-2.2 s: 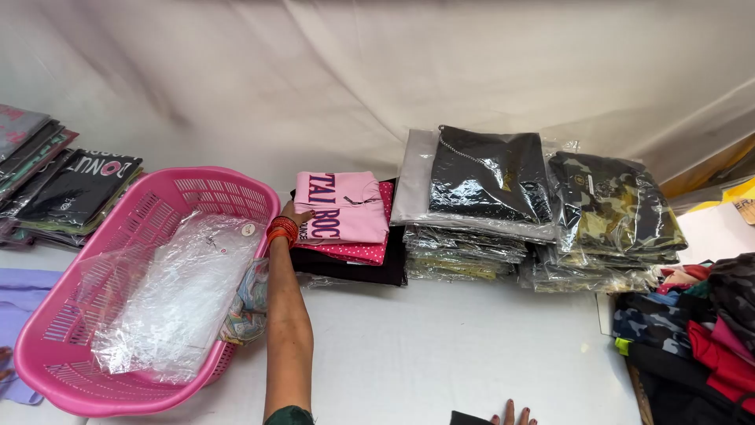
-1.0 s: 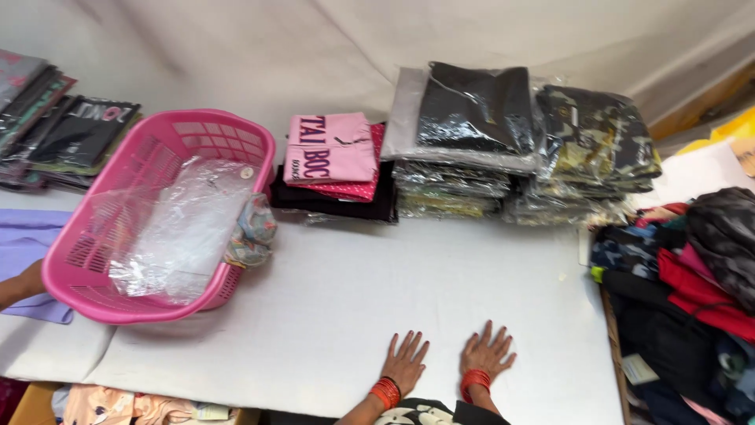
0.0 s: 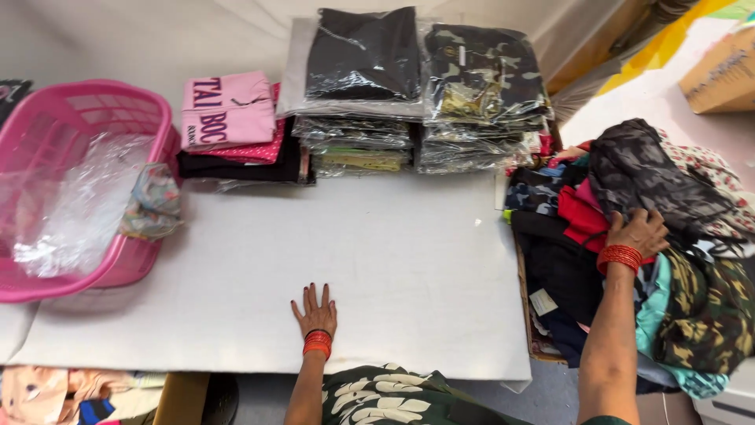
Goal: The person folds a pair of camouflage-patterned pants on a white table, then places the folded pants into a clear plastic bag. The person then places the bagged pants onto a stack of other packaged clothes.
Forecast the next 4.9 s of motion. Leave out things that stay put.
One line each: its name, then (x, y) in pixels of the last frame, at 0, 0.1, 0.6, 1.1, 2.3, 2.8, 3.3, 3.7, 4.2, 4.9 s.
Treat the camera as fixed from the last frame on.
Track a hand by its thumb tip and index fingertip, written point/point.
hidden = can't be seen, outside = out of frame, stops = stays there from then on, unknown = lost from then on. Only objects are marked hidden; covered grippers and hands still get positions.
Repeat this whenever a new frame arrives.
gray camouflage pants: (649, 179) (649, 179) (519, 221) (374, 280) (392, 270) (400, 254) (353, 254) (328, 298) (347, 287) (219, 313)
left hand: (332, 301)/(324, 284) (332, 301)/(324, 284) (343, 306)/(335, 284) (284, 312)/(302, 301) (306, 275)/(303, 250) (289, 258)/(290, 252) (273, 208)/(263, 193) (283, 270)/(304, 245) (341, 298)/(352, 262) (38, 413)/(23, 393)
right hand: (614, 212)/(631, 215) (616, 215)/(629, 217) (470, 239)/(473, 241) (338, 331)/(335, 294) (362, 340)/(370, 315) (406, 283)/(397, 273) (319, 379)/(300, 371) (311, 405)/(297, 401) (339, 280)/(344, 274) (373, 309)/(367, 290)

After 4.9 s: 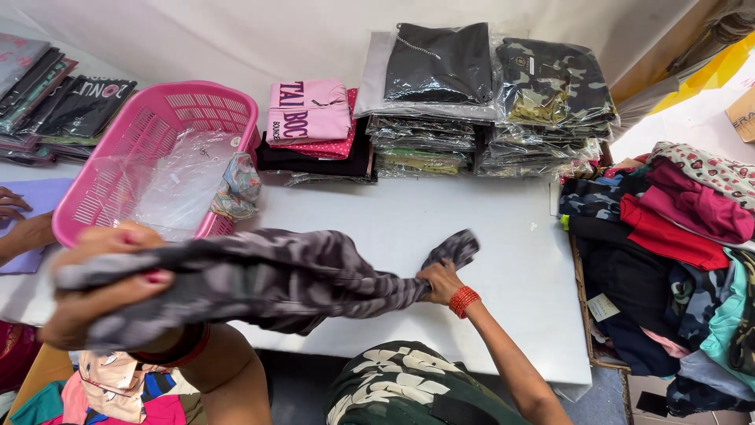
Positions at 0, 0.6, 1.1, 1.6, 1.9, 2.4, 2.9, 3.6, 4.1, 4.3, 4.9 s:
gray camouflage pants: (289, 281) (375, 115) (387, 239) (391, 228) (378, 262) (372, 265) (372, 264) (377, 257) stops
left hand: (210, 295)/(201, 277) (210, 58)/(204, 40) (245, 252)/(251, 244) (237, 263)/(238, 253) (235, 304)/(239, 296) (253, 301)/(232, 294) (245, 303)/(228, 290) (401, 299)/(399, 273) (327, 283)/(307, 265) (356, 288)/(345, 265) (314, 288)/(297, 275)
right hand: (423, 298)/(416, 279) (562, 238)/(575, 236) (546, 275)/(548, 270) (589, 229)/(591, 226) (560, 310)/(558, 296) (554, 295)/(578, 305) (572, 310)/(583, 307) (401, 299)/(409, 271) (540, 276)/(555, 260) (533, 270)/(553, 257) (528, 285)/(551, 274)

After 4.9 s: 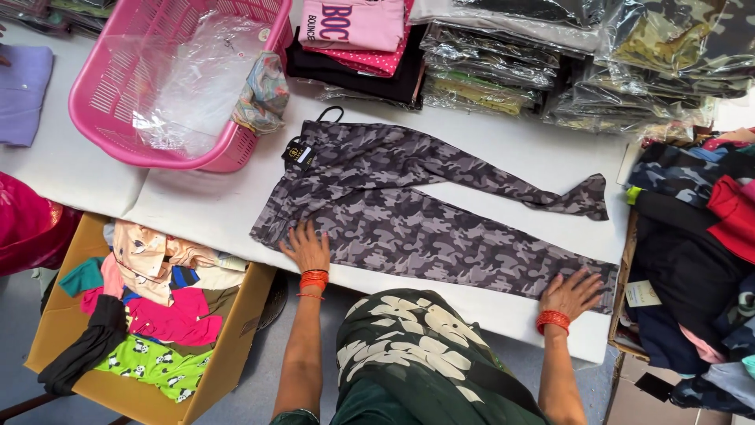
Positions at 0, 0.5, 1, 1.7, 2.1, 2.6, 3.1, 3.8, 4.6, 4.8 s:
gray camouflage pants: (401, 207) (401, 207) (397, 211) (397, 202) (397, 202) (400, 204) (405, 201) (408, 212) (411, 235) (410, 237)
left hand: (329, 234)/(312, 218) (290, 180)/(268, 171) (284, 179)/(265, 175) (305, 214)/(297, 200) (328, 155)/(333, 134) (323, 146)/(335, 120) (322, 135)/(326, 124) (297, 145)/(299, 140) (258, 243)/(265, 232) (261, 236)/(269, 227)
right hand: (562, 272)/(592, 265) (538, 279)/(561, 267) (532, 281)/(557, 271) (567, 295)/(594, 288) (582, 213)/(575, 185) (601, 190)/(603, 182) (581, 202)/(587, 189) (605, 196)/(604, 187) (597, 287)/(596, 279) (595, 293)/(593, 283)

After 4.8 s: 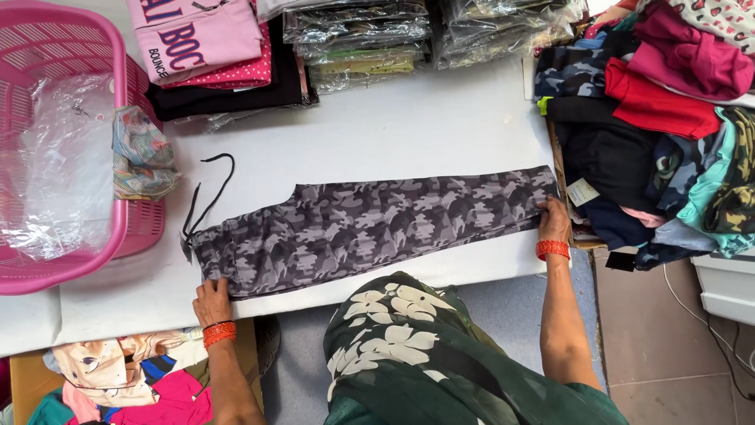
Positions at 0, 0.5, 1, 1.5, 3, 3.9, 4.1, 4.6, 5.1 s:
left hand: (218, 293)/(222, 280) (210, 298)/(216, 286) (214, 296)/(221, 289) (380, 247)/(372, 220) (267, 269)/(242, 259) (286, 214)/(270, 198) (315, 202)/(307, 193) (308, 202)/(314, 196) (315, 223)/(319, 213)
right hand: (549, 210)/(544, 203) (553, 211)/(547, 207) (552, 224)/(544, 213) (396, 240)/(397, 211) (534, 216)/(553, 199) stops

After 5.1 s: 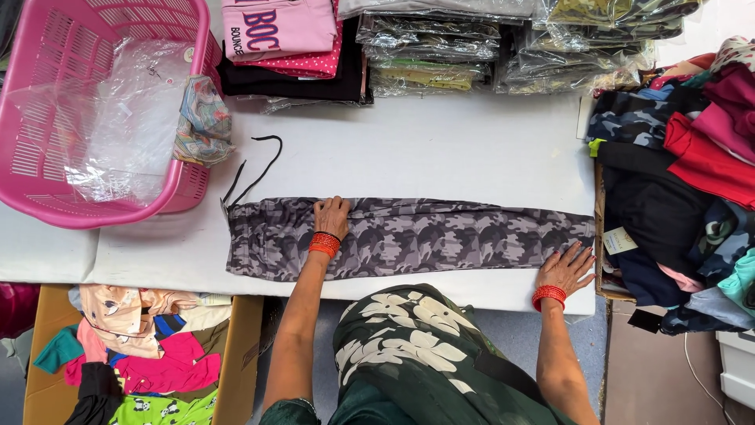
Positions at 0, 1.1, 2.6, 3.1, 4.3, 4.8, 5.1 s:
gray camouflage pants: (395, 237) (398, 239) (360, 236) (401, 238) stops
left hand: (340, 215)/(346, 206) (387, 235)/(380, 208) (464, 219)/(470, 214) (562, 274)/(585, 246) (336, 227)/(335, 212) (339, 221)/(329, 199) (398, 233)/(393, 204)
right hand: (558, 252)/(581, 239) (574, 249)/(596, 259) (404, 255)/(410, 246) (455, 237)/(478, 216) (455, 263)/(464, 253) (457, 248)/(464, 228) (443, 221)/(460, 195)

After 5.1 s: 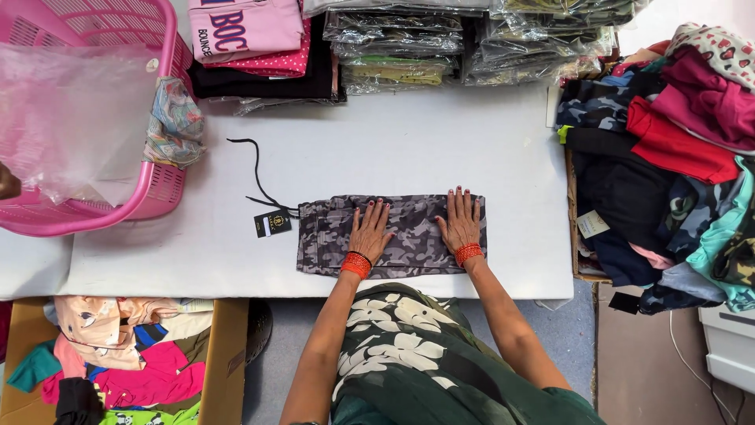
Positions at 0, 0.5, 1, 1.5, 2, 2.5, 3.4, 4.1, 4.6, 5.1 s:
gray camouflage pants: (393, 234) (393, 234) (401, 235) (405, 238) (423, 236) (408, 240) (398, 236) (398, 236) (398, 236) (404, 239)
left hand: (392, 229)/(387, 200) (342, 215)/(333, 194) (364, 244)/(343, 223) (412, 230)/(414, 212) (434, 233)/(454, 230) (414, 263)/(427, 270) (398, 255)/(397, 227) (402, 222)/(397, 196) (373, 210)/(365, 189) (379, 219)/(370, 197)
right hand: (437, 215)/(452, 188) (487, 216)/(508, 201) (478, 229)/(499, 231) (489, 226)/(489, 217) (489, 220)/(495, 208) (376, 235)/(388, 216) (412, 274)/(409, 250) (408, 223)/(419, 197) (415, 223)/(433, 196) (440, 257)/(453, 238)

